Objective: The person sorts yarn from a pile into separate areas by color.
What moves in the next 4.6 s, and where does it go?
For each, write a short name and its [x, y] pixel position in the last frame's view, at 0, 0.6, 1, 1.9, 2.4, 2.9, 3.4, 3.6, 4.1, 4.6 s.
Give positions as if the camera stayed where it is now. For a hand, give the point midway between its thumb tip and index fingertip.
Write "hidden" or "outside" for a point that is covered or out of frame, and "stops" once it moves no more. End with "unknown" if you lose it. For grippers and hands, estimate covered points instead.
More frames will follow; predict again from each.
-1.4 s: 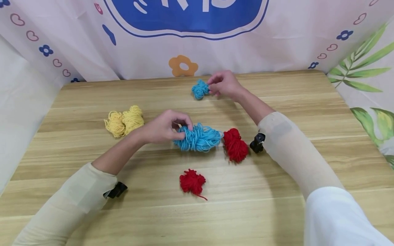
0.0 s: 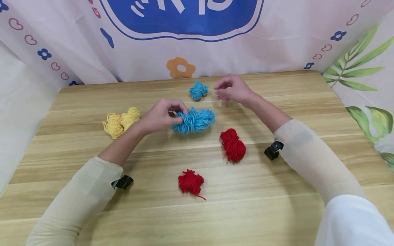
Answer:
large blue yarn bundle: [193, 121] [190, 115] [189, 112] [179, 103] [176, 100] [176, 97] [178, 95] [179, 95] [183, 97] [184, 99]
left hand: [180, 118] [176, 112] [175, 110] [166, 100] [163, 98] [162, 95] [164, 93] [165, 92] [172, 95] [173, 97]
right hand: [210, 91] [213, 97] [215, 100] [223, 101] [224, 106] [224, 110] [224, 118] [223, 121] [223, 128] [223, 134]

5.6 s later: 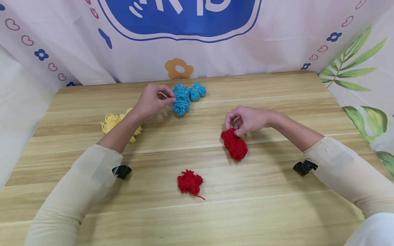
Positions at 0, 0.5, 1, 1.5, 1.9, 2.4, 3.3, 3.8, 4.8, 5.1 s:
large red yarn bundle: [235, 143] [237, 140] [237, 134] [239, 127] [241, 121] [246, 111] [255, 103] [259, 96] stops
left hand: [170, 100] [173, 105] [179, 114] [186, 123] [191, 130] [196, 140] [195, 159] [196, 167] [192, 177] [191, 179]
right hand: [228, 133] [231, 128] [233, 123] [237, 115] [240, 109] [246, 102] [258, 94] [263, 89] stops

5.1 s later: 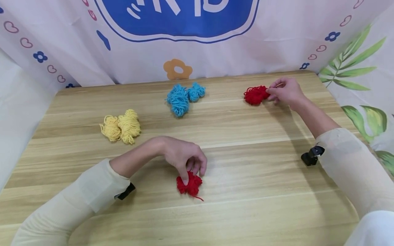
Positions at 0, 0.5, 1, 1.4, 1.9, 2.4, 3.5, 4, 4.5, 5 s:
small red yarn bundle: [189, 184] [188, 182] [195, 170] [200, 161] [201, 156] [203, 154] [211, 133] [213, 124] [218, 119] [224, 115]
left hand: [189, 179] [185, 175] [191, 167] [194, 159] [196, 153] [197, 151] [204, 130] [205, 122] [210, 116] [216, 112]
right hand: [262, 90] [261, 90] [262, 89] [262, 89] [261, 89] [257, 93] [261, 92] [264, 92] [262, 94] [261, 99]

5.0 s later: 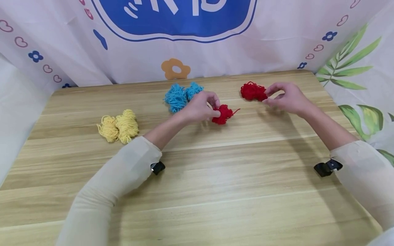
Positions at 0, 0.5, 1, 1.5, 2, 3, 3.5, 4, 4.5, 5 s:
small red yarn bundle: [222, 115] [229, 113] [235, 110] [241, 108] [242, 107] [248, 106] stops
left hand: [215, 112] [222, 109] [228, 108] [233, 105] [235, 103] [241, 102] [243, 100] [243, 100] [238, 102] [220, 109]
right hand: [259, 99] [261, 102] [263, 105] [268, 108] [270, 109] [272, 110] [272, 110] [273, 109] [270, 110] [262, 111]

